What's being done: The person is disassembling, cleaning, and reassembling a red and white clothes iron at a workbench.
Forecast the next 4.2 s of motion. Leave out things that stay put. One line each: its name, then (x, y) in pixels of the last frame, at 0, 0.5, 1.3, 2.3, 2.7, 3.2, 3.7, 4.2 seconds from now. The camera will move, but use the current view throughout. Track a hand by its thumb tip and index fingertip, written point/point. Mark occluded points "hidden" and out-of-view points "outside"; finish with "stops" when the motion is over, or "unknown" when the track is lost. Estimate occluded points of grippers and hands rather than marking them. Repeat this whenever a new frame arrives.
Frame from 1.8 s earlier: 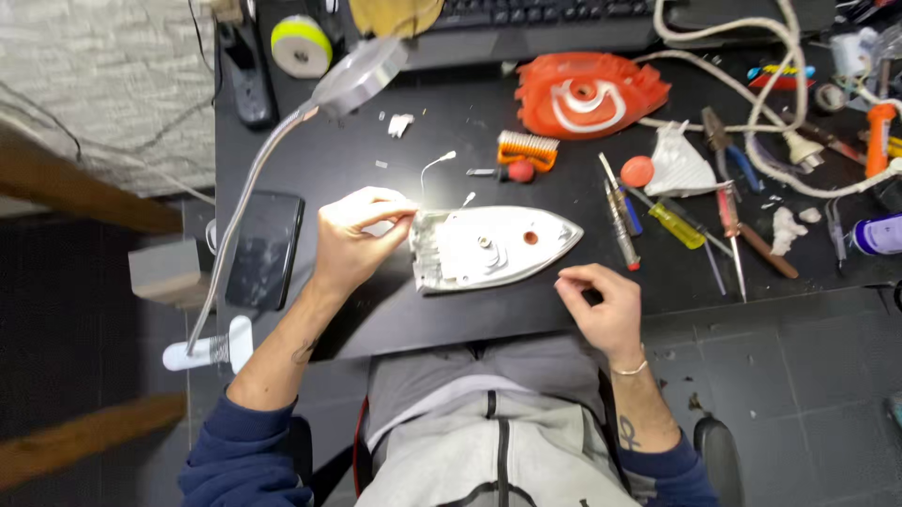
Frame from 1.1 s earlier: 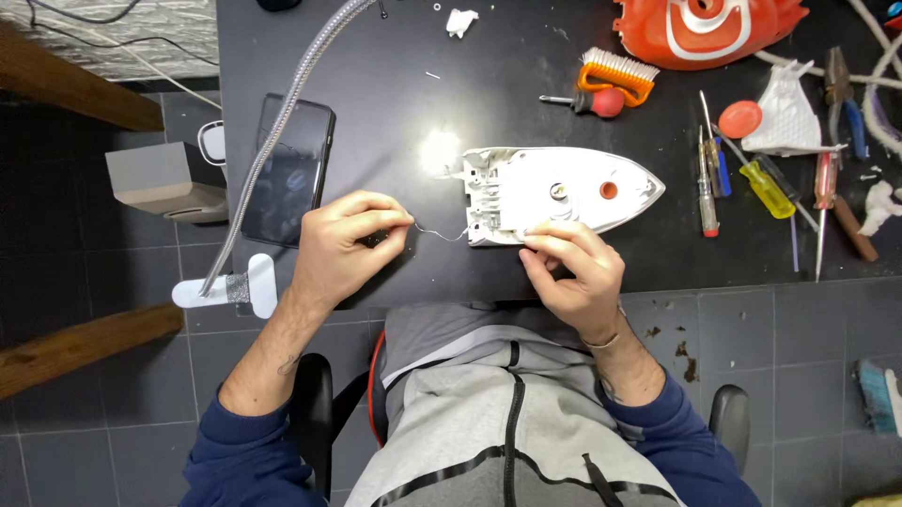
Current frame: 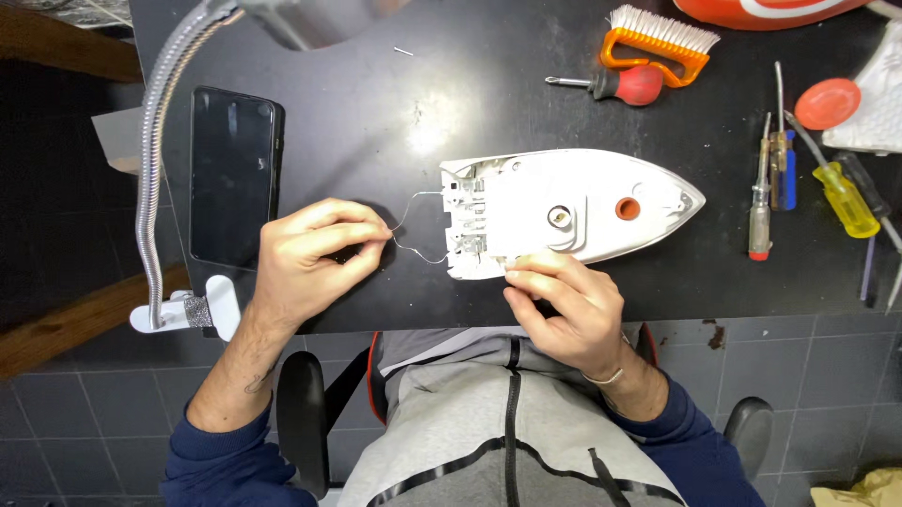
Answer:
thin white wire with connectors: (396, 237) (399, 244) (417, 253) (414, 242) stops
left hand: (380, 231)/(389, 240) (383, 242)/(391, 253) (432, 218)/(437, 203) (441, 185)/(451, 181) (445, 184)/(454, 183) (445, 179)/(450, 180) stops
right hand: (508, 280)/(506, 277) (462, 276)/(465, 245) (461, 269)/(449, 269) (505, 275)/(501, 262) (503, 275)/(498, 264) stops

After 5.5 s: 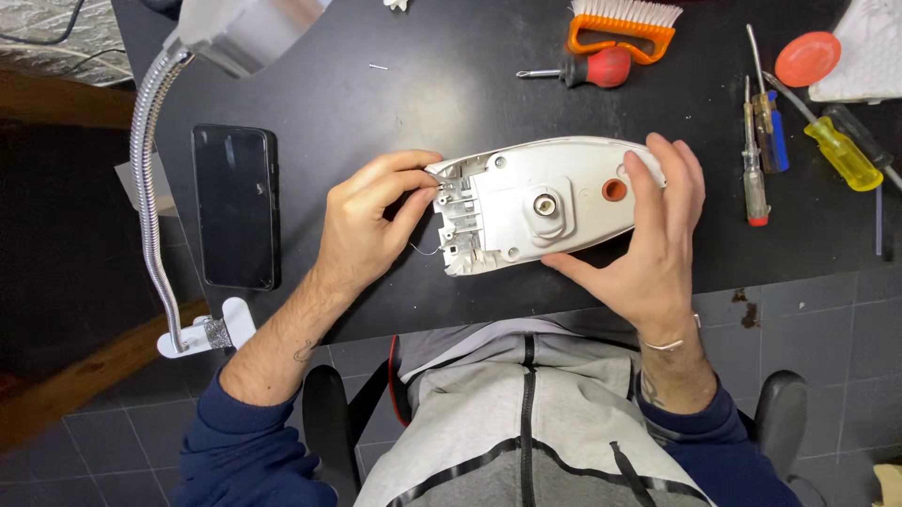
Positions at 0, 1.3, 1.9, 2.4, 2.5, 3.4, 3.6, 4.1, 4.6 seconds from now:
thin white wire with connectors: (414, 246) (420, 194) (393, 223) (414, 194) (413, 194) (406, 210) (415, 195) stops
left hand: (431, 184)/(434, 184) (436, 258)/(434, 249) (435, 256)/(436, 251) (439, 253)/(439, 250) (438, 256)/(438, 250) (441, 253)/(441, 251) (440, 251)/(440, 249) (442, 256)/(443, 250) (443, 257)/(446, 252)
right hand: (539, 252)/(627, 157) (541, 252)/(626, 157) (540, 251)/(626, 158) (540, 252)/(626, 157) (539, 252)/(627, 157) (543, 256)/(658, 144) (542, 255)/(644, 145) (539, 253)/(640, 143) (538, 255)/(634, 144)

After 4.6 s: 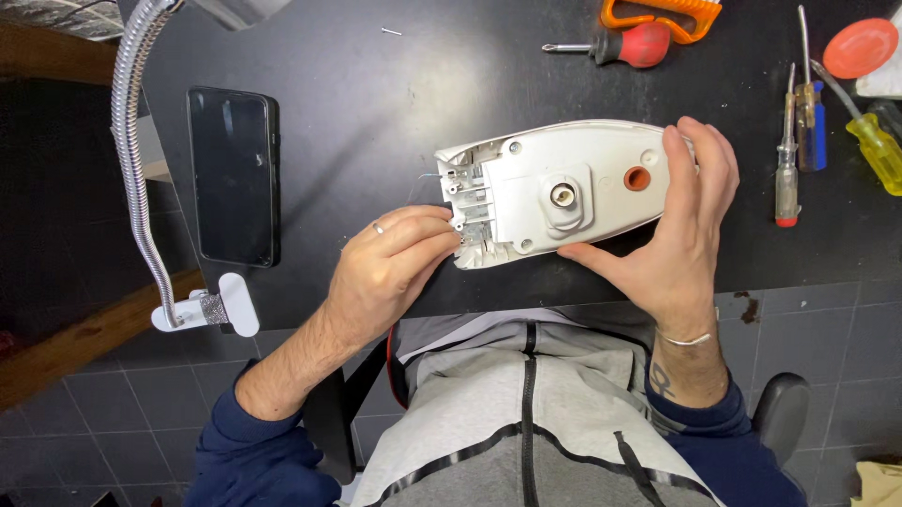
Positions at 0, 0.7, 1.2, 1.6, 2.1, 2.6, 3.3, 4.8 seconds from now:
thin white wire with connectors: (423, 177) (416, 188) (418, 184) (404, 228) (404, 228) (402, 233) (405, 231) (392, 229)
left hand: (452, 244)/(455, 238) (452, 244)/(457, 244) (456, 248)/(455, 243) (401, 247)/(387, 209) (387, 233)/(377, 188) (387, 233)/(380, 205) (394, 233)/(393, 219) (403, 127)/(422, 98)
right hand: (552, 245)/(667, 132) (553, 245)/(666, 135) (552, 245)/(677, 129) (553, 247)/(680, 133) (553, 254)/(676, 142) (556, 248)/(675, 144) (555, 251)/(679, 147) (554, 244)/(676, 135)

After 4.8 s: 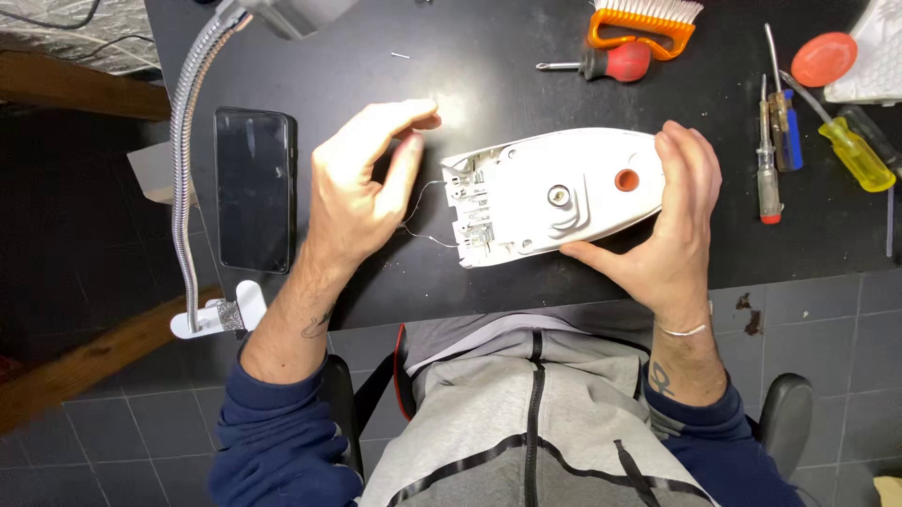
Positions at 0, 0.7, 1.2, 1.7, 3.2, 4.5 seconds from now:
thin white wire with connectors: (406, 225) (408, 231) (406, 229) (432, 256) stops
left hand: (416, 133)/(433, 106) (408, 190)/(418, 145) (409, 203)/(408, 165) (443, 168)/(437, 92) (423, 156)/(448, 107) (447, 140)/(420, 71)

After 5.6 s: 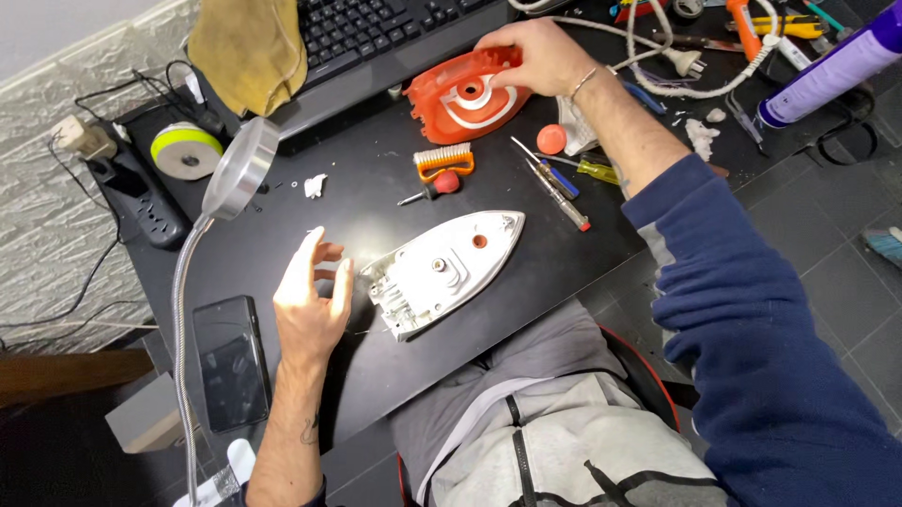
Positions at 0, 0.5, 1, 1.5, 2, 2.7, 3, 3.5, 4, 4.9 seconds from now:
white iron base: (443, 269) (443, 269) (440, 266) (437, 264) (442, 288) (384, 298) (389, 301) (404, 310) (398, 311) (388, 311)
red iron top housing: (469, 93) (477, 115) (486, 141) (497, 173) (445, 250) (436, 258) (429, 259) (431, 257) (423, 260) (416, 263)
left hand: (343, 262)/(320, 231) (354, 274)/(322, 229) (414, 351)/(369, 237) (403, 330)/(359, 231) (407, 330)/(356, 235) (408, 330)/(367, 249) (406, 327)/(367, 250) (418, 321)/(368, 244) (414, 324)/(370, 247) (402, 317)/(369, 255)

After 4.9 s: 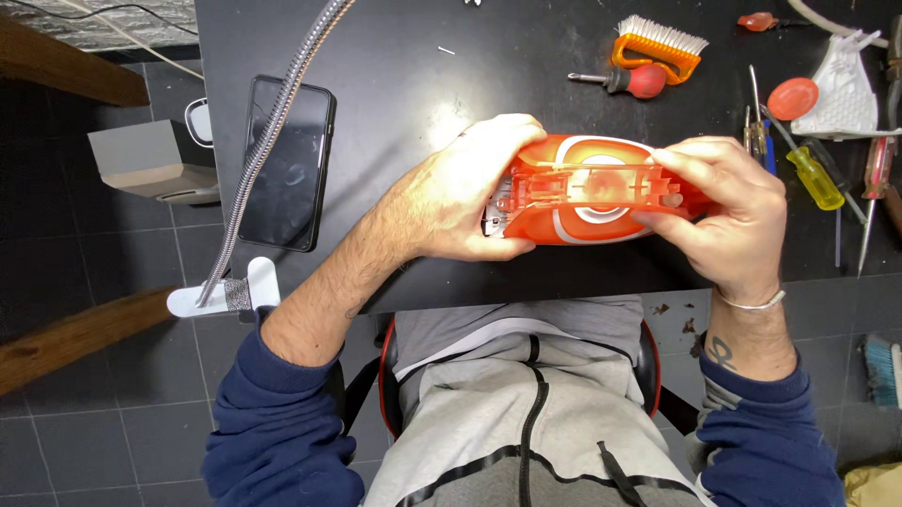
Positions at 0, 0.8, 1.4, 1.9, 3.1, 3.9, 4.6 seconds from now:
white iron base: (496, 211) (496, 211) (504, 214) (511, 207) hidden (684, 238) (677, 235)
left hand: (537, 240)/(546, 145) (534, 241)/(541, 144) (542, 250)/(550, 143) (534, 244)/(553, 138) (533, 244)/(557, 131) (645, 254)/(681, 184) (636, 248)/(666, 186)
right hand: (631, 208)/(659, 154) (628, 206)/(654, 151) (661, 218)/(691, 162) (662, 219)/(696, 163) (688, 212)/(715, 177) (696, 228)/(715, 200) (700, 223)/(715, 202)

